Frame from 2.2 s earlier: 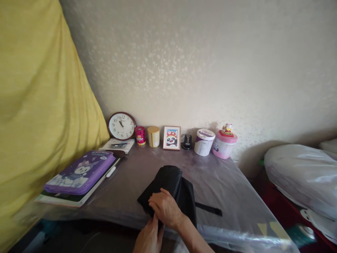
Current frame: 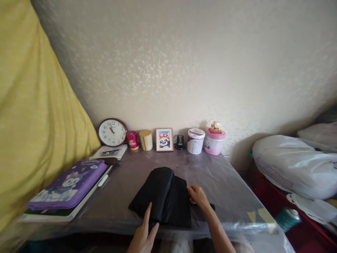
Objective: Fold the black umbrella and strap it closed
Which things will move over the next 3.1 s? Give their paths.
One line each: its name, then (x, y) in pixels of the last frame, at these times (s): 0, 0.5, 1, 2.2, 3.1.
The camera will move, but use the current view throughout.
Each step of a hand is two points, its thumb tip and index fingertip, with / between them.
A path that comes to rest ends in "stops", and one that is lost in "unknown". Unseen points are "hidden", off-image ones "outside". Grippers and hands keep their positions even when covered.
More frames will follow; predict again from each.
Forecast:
left hand: (156, 220)/(149, 203) (155, 222)/(151, 204) (156, 223)/(152, 203) (165, 223)/(158, 205) (164, 230)/(155, 212)
right hand: (188, 186)/(186, 191) (187, 188)/(186, 192) (187, 188)/(187, 192) (190, 178)/(189, 182) (166, 177)/(166, 176)

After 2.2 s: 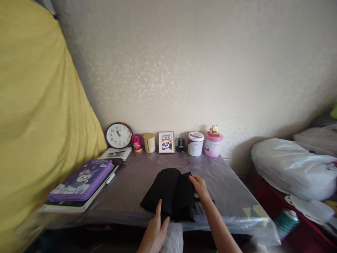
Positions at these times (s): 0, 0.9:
left hand: (167, 215)/(160, 200) (166, 221)/(158, 207)
right hand: (190, 176)/(189, 180) (168, 175)/(168, 175)

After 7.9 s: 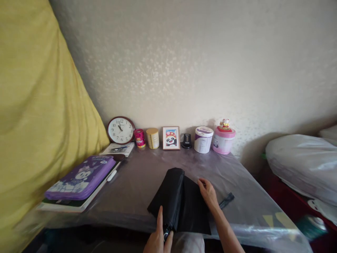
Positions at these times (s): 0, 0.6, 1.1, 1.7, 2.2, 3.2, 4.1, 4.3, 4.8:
left hand: (167, 229)/(160, 208) (167, 229)/(160, 208) (165, 224)/(160, 203) (166, 228)/(159, 208) (166, 229)/(158, 211) (167, 228)/(160, 205) (165, 226)/(158, 205) (165, 226)/(159, 205) (168, 220)/(155, 206)
right hand: (199, 180)/(198, 180) (196, 183)/(196, 182) (197, 181)/(193, 180) (174, 176)/(177, 169) (165, 203)/(160, 201) (175, 181)/(168, 178) (199, 181)/(196, 181) (195, 183)/(195, 182) (189, 191)/(183, 188)

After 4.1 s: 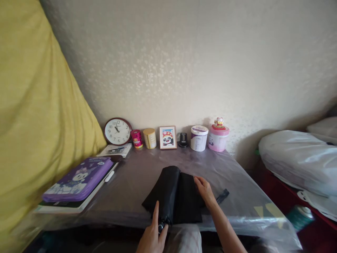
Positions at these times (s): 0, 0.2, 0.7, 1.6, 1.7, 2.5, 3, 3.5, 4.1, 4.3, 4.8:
left hand: (163, 222)/(156, 202) (163, 222)/(156, 203) (164, 216)/(153, 203) (162, 221)/(156, 202) (162, 221)/(156, 202) (163, 220)/(155, 202) (164, 226)/(157, 203) (159, 226)/(149, 203) (161, 226)/(157, 203) (161, 227)/(157, 203) (161, 229)/(159, 214)
right hand: (195, 178)/(192, 178) (191, 180)/(191, 180) (185, 188)/(179, 185) (197, 189)/(194, 187) (198, 188)/(196, 187) (186, 178)/(186, 178) (170, 170)/(174, 167) (165, 180)/(165, 172) (166, 194)/(161, 192) (170, 175)/(167, 172) (147, 212)/(148, 217)

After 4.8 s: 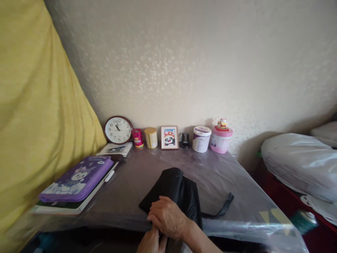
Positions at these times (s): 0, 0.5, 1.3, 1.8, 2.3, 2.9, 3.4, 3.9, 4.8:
left hand: (162, 233)/(160, 216) (160, 224)/(155, 205) (160, 223)/(155, 206) (161, 225)/(156, 206) (163, 229)/(156, 209) (162, 230)/(151, 205) (163, 230)/(159, 205) (162, 227)/(156, 206) (165, 224)/(155, 206)
right hand: (150, 215)/(150, 220) (185, 193)/(178, 189) (192, 187)/(192, 186) (188, 180)/(186, 178) unknown

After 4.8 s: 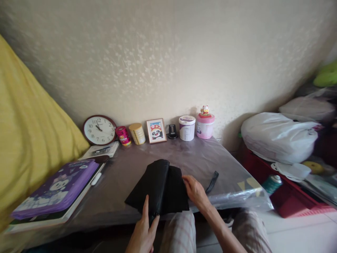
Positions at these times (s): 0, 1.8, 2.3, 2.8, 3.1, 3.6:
right hand: (185, 183)/(179, 180) (169, 183)/(167, 175) (169, 183)/(168, 175) (170, 182)/(167, 174) (169, 181)/(167, 175) (170, 171)/(173, 166)

